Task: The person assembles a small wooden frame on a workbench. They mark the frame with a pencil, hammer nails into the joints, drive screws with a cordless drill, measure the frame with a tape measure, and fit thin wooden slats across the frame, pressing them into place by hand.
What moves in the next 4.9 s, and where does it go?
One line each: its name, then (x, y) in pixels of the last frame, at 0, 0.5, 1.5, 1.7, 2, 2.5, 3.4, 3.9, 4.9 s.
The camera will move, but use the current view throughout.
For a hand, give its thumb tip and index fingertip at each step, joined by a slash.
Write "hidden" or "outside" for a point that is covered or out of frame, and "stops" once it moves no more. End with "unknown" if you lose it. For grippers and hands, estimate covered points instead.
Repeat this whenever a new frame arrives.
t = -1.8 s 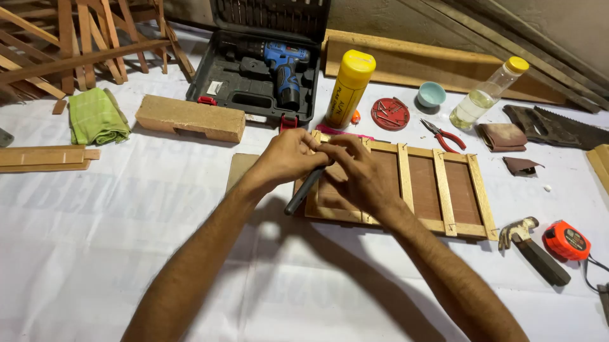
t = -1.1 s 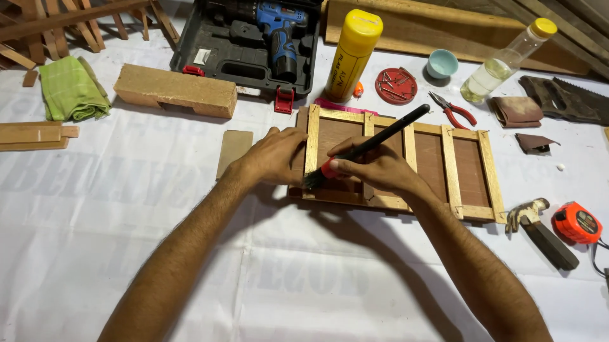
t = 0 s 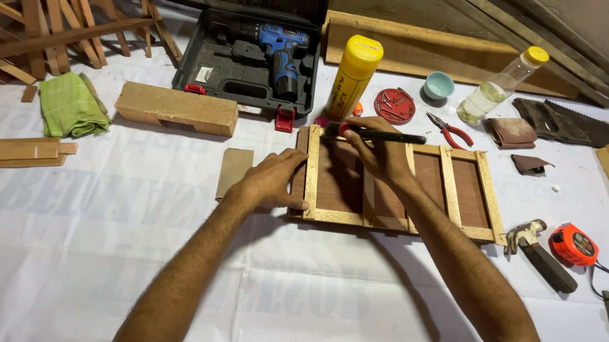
black brush with red collar: (376, 135) (291, 170) (265, 177) stops
orange tape measure: (574, 246) (574, 246) (574, 246) (574, 246) (574, 246) (569, 236) (549, 218) (450, 175) (465, 193)
left hand: (304, 212)/(301, 154) (255, 175)/(254, 152) (325, 176)/(312, 149) (365, 184)/(354, 162) (432, 201)/(425, 179) (556, 250)/(549, 231) (519, 224)/(515, 210) (422, 191)/(428, 167) (371, 184)/(364, 184)
right hand: (347, 135)/(349, 120) (283, 158)/(268, 144) (407, 175)/(408, 153) (444, 189)/(444, 168) (512, 206)/(514, 187) (556, 249)/(584, 219) (581, 257)/(559, 190) (448, 188)/(439, 157) (451, 196)/(448, 189)

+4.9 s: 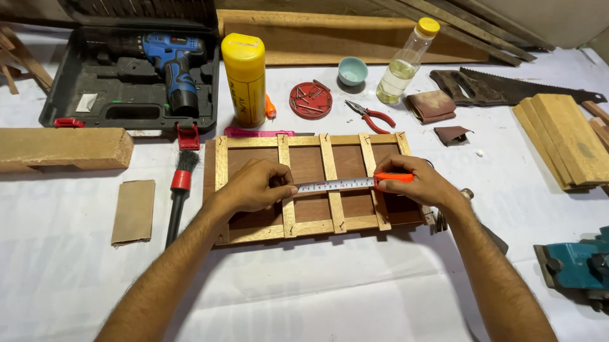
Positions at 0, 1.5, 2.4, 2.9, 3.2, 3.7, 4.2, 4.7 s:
orange tape measure: (393, 180) (468, 180) (472, 181) stops
tan folded sandpaper: (133, 212) (133, 212) (133, 212) (133, 212) (132, 210) (130, 206) (188, 212) (271, 222)
left hand: (295, 191)/(289, 191) (442, 175)/(448, 164) (437, 165)/(436, 152) (290, 169)/(285, 149) (176, 197)/(163, 172) (150, 212)/(93, 172) (196, 192)/(205, 173) (261, 184)/(257, 198)
right hand: (381, 185)/(379, 177) (442, 192)/(461, 166) (448, 163)/(463, 142) (304, 187)/(308, 154) (226, 210)/(225, 179) (211, 198)/(210, 172) (234, 173)/(225, 163) (294, 187)/(291, 195)

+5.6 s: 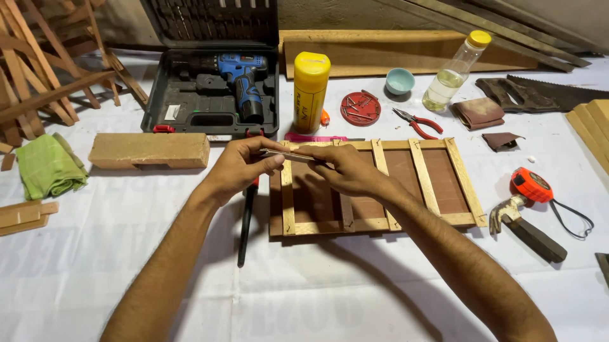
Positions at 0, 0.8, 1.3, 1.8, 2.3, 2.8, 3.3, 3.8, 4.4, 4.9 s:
tan folded sandpaper: (293, 157) (287, 195) (286, 176) (285, 175) (282, 199) (282, 165) (287, 190) (287, 175) (282, 190) (283, 184)
left hand: (283, 161)/(287, 152) (276, 210)/(284, 197) (265, 185)/(278, 174) (264, 189)/(276, 177) (262, 218)/(276, 196) (268, 174)/(276, 162) (271, 203)/(282, 186) (269, 185)/(281, 169) (270, 201)/(278, 187) (266, 193)/(277, 181)
right hand: (311, 166)/(294, 148) (300, 218)/(286, 191) (306, 186)/(289, 170) (305, 185)/(288, 169) (300, 226)/(282, 195) (308, 180)/(283, 162) (306, 208)/(284, 185) (307, 188)/(286, 170) (294, 205)/(280, 188) (297, 197)/(279, 182)

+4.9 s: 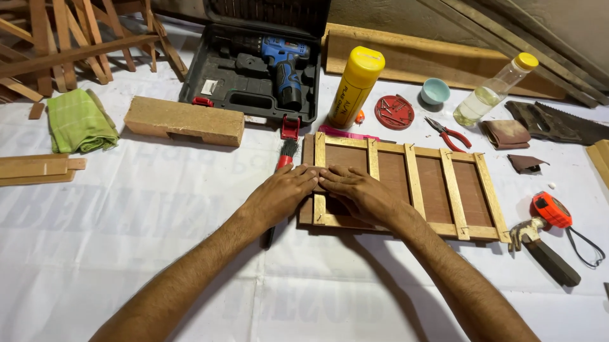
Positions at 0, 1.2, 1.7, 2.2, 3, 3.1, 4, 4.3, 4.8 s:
tan folded sandpaper: (318, 181) (322, 179) (328, 142) (260, 152) (238, 171) stops
left hand: (301, 188)/(313, 178) (309, 190)/(320, 177) (320, 146)/(322, 140) (240, 158)/(213, 142) (282, 180)/(277, 165) (304, 182)/(304, 171) (410, 192)/(405, 173) (411, 188)/(402, 173) (409, 203)/(401, 177)
right hand: (335, 197)/(318, 179) (343, 196)/(324, 176) (346, 159)/(337, 141) (271, 164)/(274, 162) (314, 193)/(321, 169) (337, 198)/(342, 175) (443, 193)/(447, 179) (442, 190)/(446, 180) (435, 200)/(441, 186)

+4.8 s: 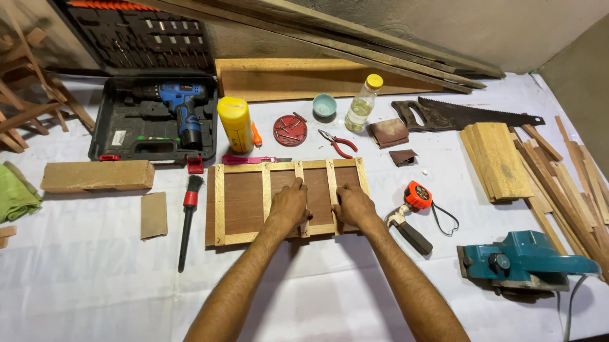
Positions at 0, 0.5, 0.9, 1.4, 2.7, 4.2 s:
claw hammer with black handle: (409, 232) (409, 232) hidden hidden (421, 232) (373, 159)
short thick metal nail punch: (300, 117) (300, 117) (302, 112) (300, 112) hidden (343, 183)
left hand: (309, 216)/(301, 193) (300, 152)/(295, 144) (294, 122)/(293, 117) (291, 119)/(289, 115) (364, 188)/(368, 180) (342, 190)/(344, 187)
right hand: (333, 208)/(339, 193) (327, 150)/(332, 145) (309, 118)/(312, 116) (307, 117)/(310, 118) (410, 240)/(420, 216) (364, 162)/(368, 162)

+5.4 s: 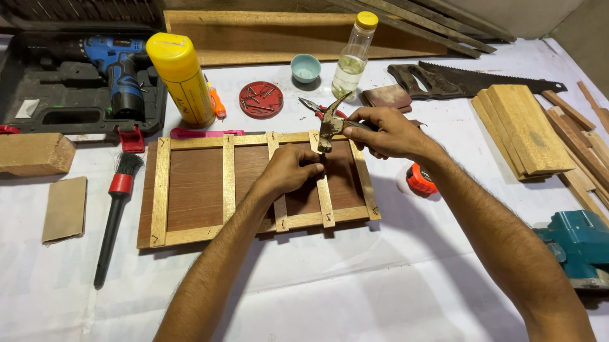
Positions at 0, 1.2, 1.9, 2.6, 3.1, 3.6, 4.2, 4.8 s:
claw hammer with black handle: (356, 126) (358, 126) (357, 123) (353, 127) (411, 165) (474, 241) (457, 252) (383, 265)
short thick metal nail punch: (323, 160) (325, 163) (326, 163) (322, 162) (320, 166) (349, 192) (387, 226) (387, 226)
left hand: (321, 169)/(323, 162) (325, 169)/(326, 168) (326, 171)/(328, 167) (324, 171)/(325, 165) (322, 160)/(319, 163) (389, 208)/(396, 192) (357, 203)/(354, 182) (186, 151)/(172, 126)
right hand: (346, 131)/(351, 136) (344, 133)/(347, 132) (344, 129)/(348, 129) (340, 132)/(346, 130) (392, 182)/(400, 156) (450, 247)/(452, 227) (439, 259)/(435, 231) (227, 186)/(222, 161)

